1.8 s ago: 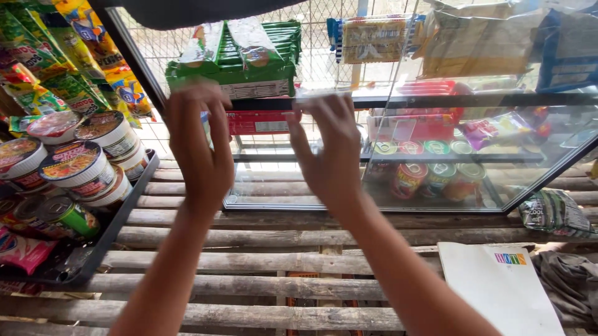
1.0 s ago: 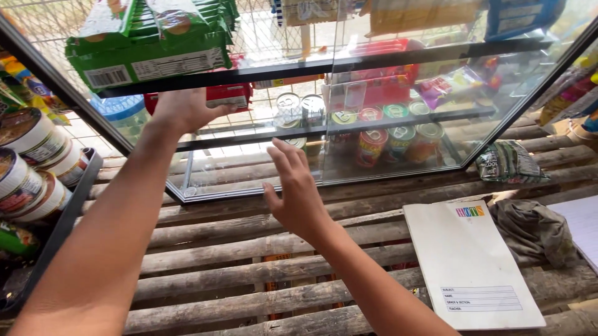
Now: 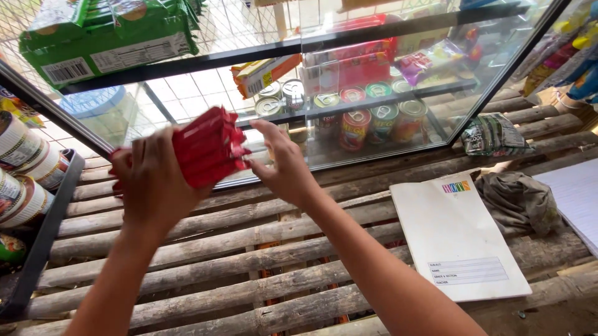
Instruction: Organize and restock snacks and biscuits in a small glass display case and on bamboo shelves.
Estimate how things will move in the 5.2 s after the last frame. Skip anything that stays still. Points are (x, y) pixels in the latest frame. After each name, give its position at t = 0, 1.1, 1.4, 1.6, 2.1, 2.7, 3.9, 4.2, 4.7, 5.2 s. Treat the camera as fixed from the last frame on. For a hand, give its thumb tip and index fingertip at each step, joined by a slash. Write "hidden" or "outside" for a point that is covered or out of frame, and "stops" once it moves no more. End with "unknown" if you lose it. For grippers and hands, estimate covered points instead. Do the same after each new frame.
red Fita cracker packs: (192, 154) (265, 226) stops
yellow-orange biscuit packs: (266, 73) (266, 73) (269, 67) (265, 77) (313, 221) (351, 247) stops
pink-red Frootees packs: (350, 58) (350, 58) (350, 58) (350, 58) (350, 58) (350, 58) (362, 49) (338, 62) (284, 144) (392, 185)
left hand: (226, 178)/(178, 135) (274, 73)/(238, 40) (277, 84)/(253, 66) (274, 99)/(250, 85) (313, 231)/(300, 208) (302, 134)/(291, 117) (346, 87)/(344, 76) (327, 96)/(316, 81) (303, 187)/(244, 160) (386, 222)/(354, 174)
right hand: (253, 166)/(254, 125) (318, 195)/(317, 176) (326, 188)/(325, 173) (330, 187)/(327, 173) (348, 167)/(339, 164) (366, 161)/(363, 161) (376, 120)/(381, 116) (377, 123)/(383, 117) (401, 121)/(403, 114) (446, 139)/(445, 139)

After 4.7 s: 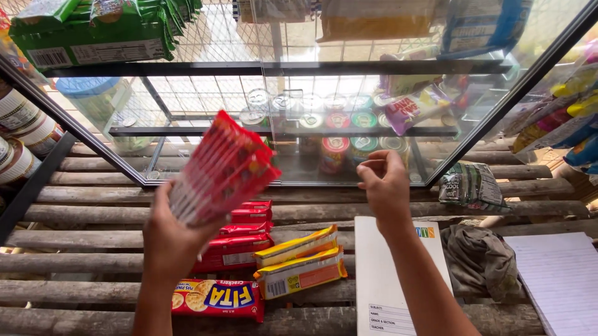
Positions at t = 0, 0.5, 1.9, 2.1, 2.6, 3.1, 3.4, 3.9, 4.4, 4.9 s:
pink-red Frootees packs: (224, 170) (331, 232) (327, 237) stops
grey cleaning cloth: (478, 261) (478, 261) (304, 198) (253, 195) (196, 109) (188, 80) (294, 100) (326, 116) (252, 103) (149, 101)
left hand: (234, 216)/(183, 178) (315, 270)/(296, 212) (298, 228)/(299, 203) (214, 183)/(229, 176) (179, 95)/(180, 84) (223, 80)/(203, 81) (298, 89)/(281, 95) (314, 126)/(333, 105) (267, 119)/(260, 96) (167, 108)/(144, 90)
right hand: (359, 167)/(365, 159) (408, 193)/(409, 192) (308, 206)/(308, 196) (270, 183)/(272, 174) (218, 143)/(211, 119) (259, 180)/(253, 175) (265, 182)/(258, 178) (267, 191)/(262, 189) (258, 179)/(255, 175) (240, 167)/(236, 130)

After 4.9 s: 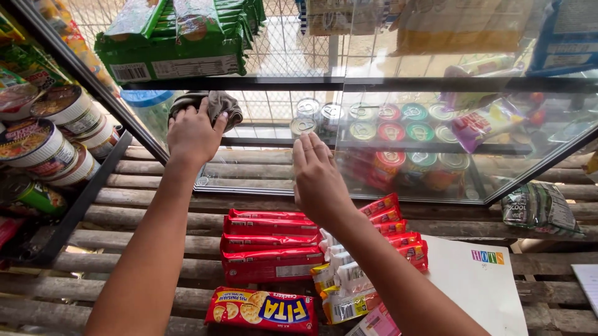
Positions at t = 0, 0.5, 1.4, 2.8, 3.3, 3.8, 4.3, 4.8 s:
grey cleaning cloth: (207, 109) (201, 116) (255, 109) (188, 132) (305, 199) (309, 215) (310, 216) (311, 219)
left hand: (225, 116)/(203, 98) (221, 119)/(195, 111) (301, 100)/(276, 108) (199, 142)/(191, 134) (300, 216)/(304, 199) (220, 173)/(220, 173) (214, 173)/(209, 169) (214, 172)/(212, 171)
right hand: (301, 178)/(299, 141) (303, 179)/(301, 141) (305, 183)/(301, 144) (281, 210)/(282, 179) (299, 191)/(299, 174) (331, 202)/(329, 184) (332, 204)/(330, 187) (333, 204)/(331, 189)

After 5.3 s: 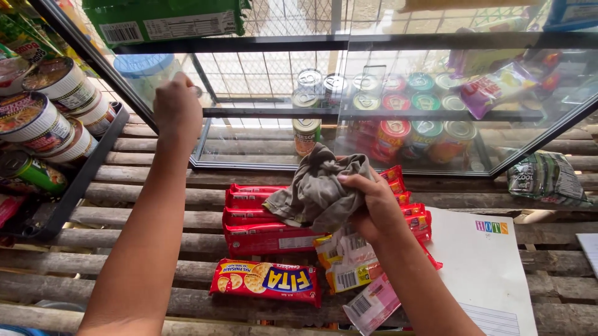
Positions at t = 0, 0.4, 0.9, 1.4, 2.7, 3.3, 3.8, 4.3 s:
grey cleaning cloth: (320, 189) (325, 191) (369, 195) (438, 184) (453, 195) (501, 220) (503, 219) (512, 231)
sliding glass door: (458, 73) (458, 73) (456, 79) (313, 73) (233, 59) stops
purple Lava Cake pack: (495, 89) (495, 89) (495, 89) (495, 89) (495, 89) (519, 75) (477, 52) (487, 56)
left hand: (196, 87)/(193, 84) (272, 96)/(269, 85) (350, 107)/(351, 105) (252, 109)/(252, 103) (560, 103)/(557, 54) (524, 94)/(489, 73) (483, 66)/(486, 30) (503, 76)/(489, 14)
right hand: (342, 175)/(338, 159) (353, 177)/(348, 161) (403, 176)/(391, 166) (491, 168)/(476, 155) (482, 145)/(459, 132) (498, 202)/(497, 185) (493, 200)/(500, 183) (499, 157)/(516, 141)

